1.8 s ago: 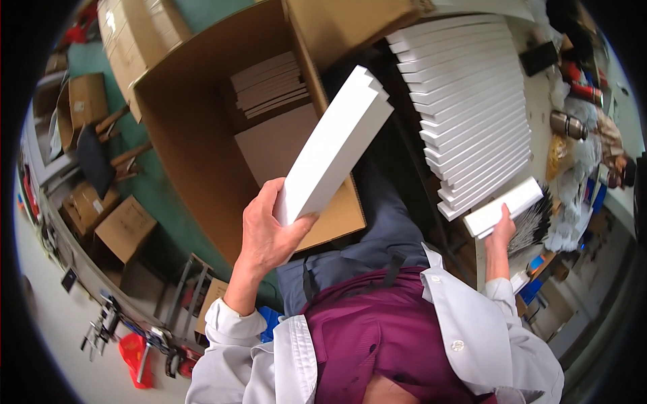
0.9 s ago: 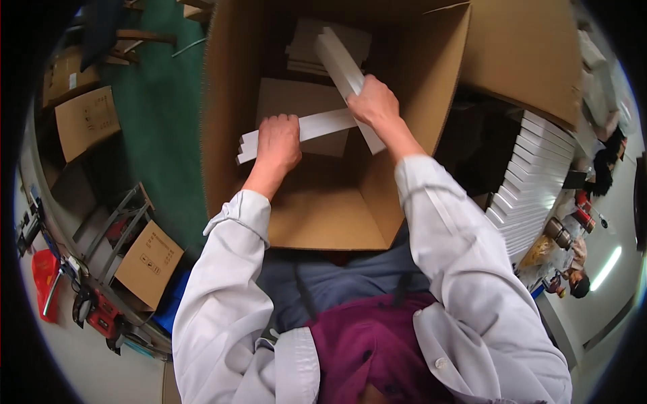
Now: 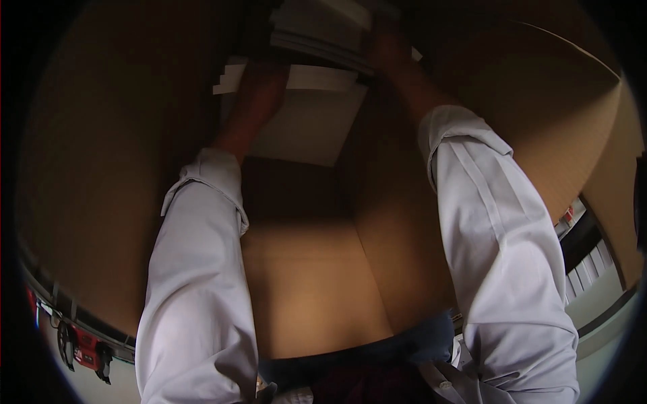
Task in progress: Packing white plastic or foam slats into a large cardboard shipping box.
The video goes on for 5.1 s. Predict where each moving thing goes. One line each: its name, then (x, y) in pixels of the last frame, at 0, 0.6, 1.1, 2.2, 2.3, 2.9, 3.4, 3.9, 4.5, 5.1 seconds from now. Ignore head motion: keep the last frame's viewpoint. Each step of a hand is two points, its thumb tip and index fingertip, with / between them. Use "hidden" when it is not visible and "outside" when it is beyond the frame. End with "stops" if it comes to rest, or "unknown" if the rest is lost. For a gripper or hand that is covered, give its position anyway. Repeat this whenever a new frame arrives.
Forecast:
bundle of long white slats: (293, 79) (296, 73) (293, 80) (301, 76) (302, 76) (292, 71) (286, 51) (283, 69) (290, 67) (277, 67)
thin pair of long white slats: (364, 18) (379, 21) (390, 23) stops
left hand: (272, 80)/(281, 69) (273, 75)/(290, 58) (269, 82)/(285, 64) (279, 76)/(295, 58) (279, 77)/(295, 59) (272, 72)/(284, 55) (266, 54)/(278, 36) (264, 71)/(275, 53) (270, 75)/(281, 55) (256, 73)/(262, 52)
right hand: (358, 31)/(371, 15) (361, 11)/outside (334, 53)/(341, 56) (350, 69)/(354, 77) (352, 67)/(356, 79) (339, 59)/(344, 75) (313, 54)/(338, 47) (309, 81)/(328, 58) (336, 79)/(337, 58) (330, 80)/(335, 56)

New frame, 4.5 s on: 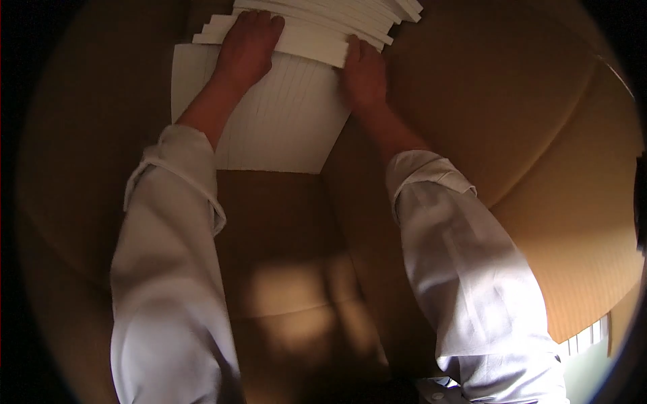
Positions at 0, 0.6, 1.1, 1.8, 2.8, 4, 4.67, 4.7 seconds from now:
bundle of long white slats: (287, 37) (269, 35) (291, 45) (321, 54) (313, 102) (296, 123) (319, 71) (320, 70)
single long white slat: hidden hidden hidden hidden (357, 39) (330, 55) (325, 71) (325, 71)
left hand: (257, 44)/(279, 18) (238, 39)/(253, 10) (256, 42)/(277, 18) (282, 51)/(304, 25) (261, 117)/(277, 78) (249, 140)/(258, 100) (262, 86)/(275, 44) (263, 83)/(278, 41)
right hand: (347, 65)/(355, 37) (339, 64)/(353, 33) (348, 76)/(378, 46) (366, 84)/(397, 60) (402, 65)/(404, 56) (371, 75)/(377, 80) (418, 60)/(396, 75) (417, 61)/(397, 76)

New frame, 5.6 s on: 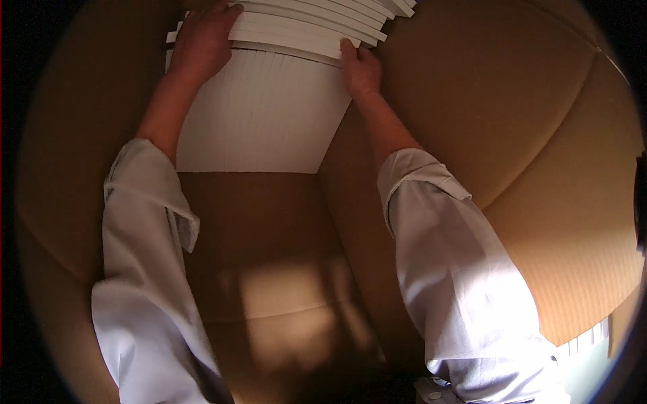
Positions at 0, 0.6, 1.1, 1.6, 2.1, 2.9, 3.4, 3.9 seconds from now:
bundle of long white slats: (268, 30) (279, 29) (276, 31) (283, 34) (287, 31) (282, 35) (285, 30) (279, 31)
left hand: (215, 36)/(236, 3) (228, 30)/(251, 3) (234, 38)/(246, 9) (256, 35)/(248, 6) (239, 13)/(222, 8) (243, 7)/(228, 7) (245, 2)/(232, 4) (237, 5)/(226, 9)
right hand: (343, 41)/(349, 51) (345, 46)/(364, 46) (333, 54)/(366, 46) (351, 54)/(366, 50) (360, 38)/(362, 45) (359, 35)/(360, 45) (363, 38)/(363, 51) (353, 57)/(359, 53)

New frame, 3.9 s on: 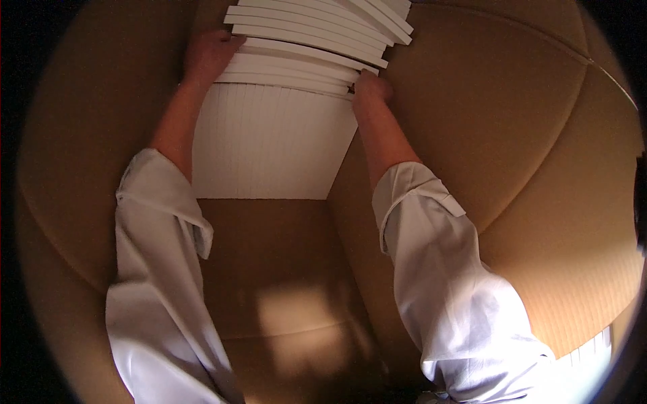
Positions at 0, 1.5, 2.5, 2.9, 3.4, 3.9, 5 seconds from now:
bundle of long white slats: (285, 64) (301, 68) (301, 70) (300, 70) (292, 70) stops
left hand: (242, 39)/(231, 42) (248, 45)/(256, 39) (236, 51)/(244, 38) (245, 45)/(236, 31) (245, 62)/(215, 45) (246, 72)/(222, 45) (249, 55)/(223, 53)
right hand: (360, 87)/(365, 82) (370, 71)/(390, 73) (363, 72)/(385, 75) (364, 67)/(381, 72) (362, 66)/(379, 72) (357, 73)/(376, 76) (357, 78)/(375, 78)

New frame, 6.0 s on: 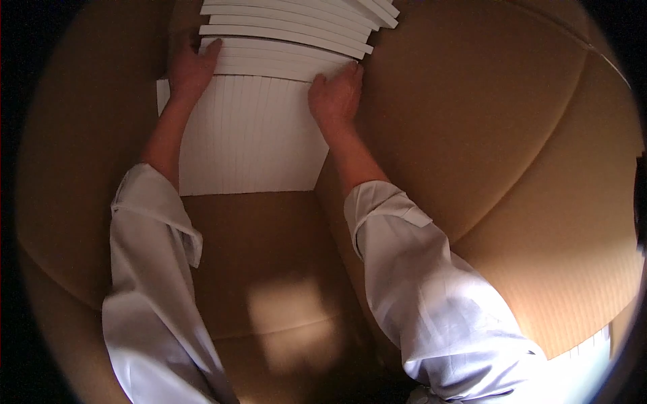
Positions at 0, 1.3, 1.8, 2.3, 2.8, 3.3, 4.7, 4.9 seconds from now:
left hand: (217, 38)/(199, 34) (241, 13)/outside (237, 7)/(216, 5) (229, 25)/(217, 30) (230, 24)/(214, 34) (231, 25)/(217, 33) (226, 29)/(211, 31) (240, 25)/(232, 17)
right hand: (323, 77)/(357, 62) (323, 59)/(356, 40) (328, 57)/(352, 37) (324, 62)/(344, 39) (323, 66)/(341, 40) (323, 68)/(339, 42) (320, 53)/(330, 41) (318, 52)/(329, 41)

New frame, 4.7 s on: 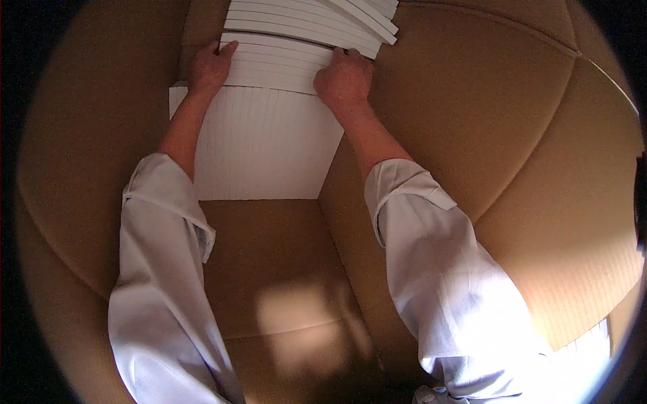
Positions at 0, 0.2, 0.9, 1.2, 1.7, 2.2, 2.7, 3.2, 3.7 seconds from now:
bundle of long white slats: (279, 68) (283, 68) (297, 69) stops
thin pair of long white slats: (364, 16) (364, 16) (364, 16) (364, 16) (364, 16) outside outside outside (274, 30)
left hand: (235, 43)/(220, 44) (249, 41)/(241, 32) (269, 55)/(260, 32) (269, 60)/(260, 34) (268, 55)/(259, 41) outside outside outside (212, 42)/(231, 25)
right hand: (328, 71)/(338, 58) (326, 70)/(337, 58) (321, 72)/(330, 54) (318, 73)/(327, 52) (296, 60)/(324, 44) stops

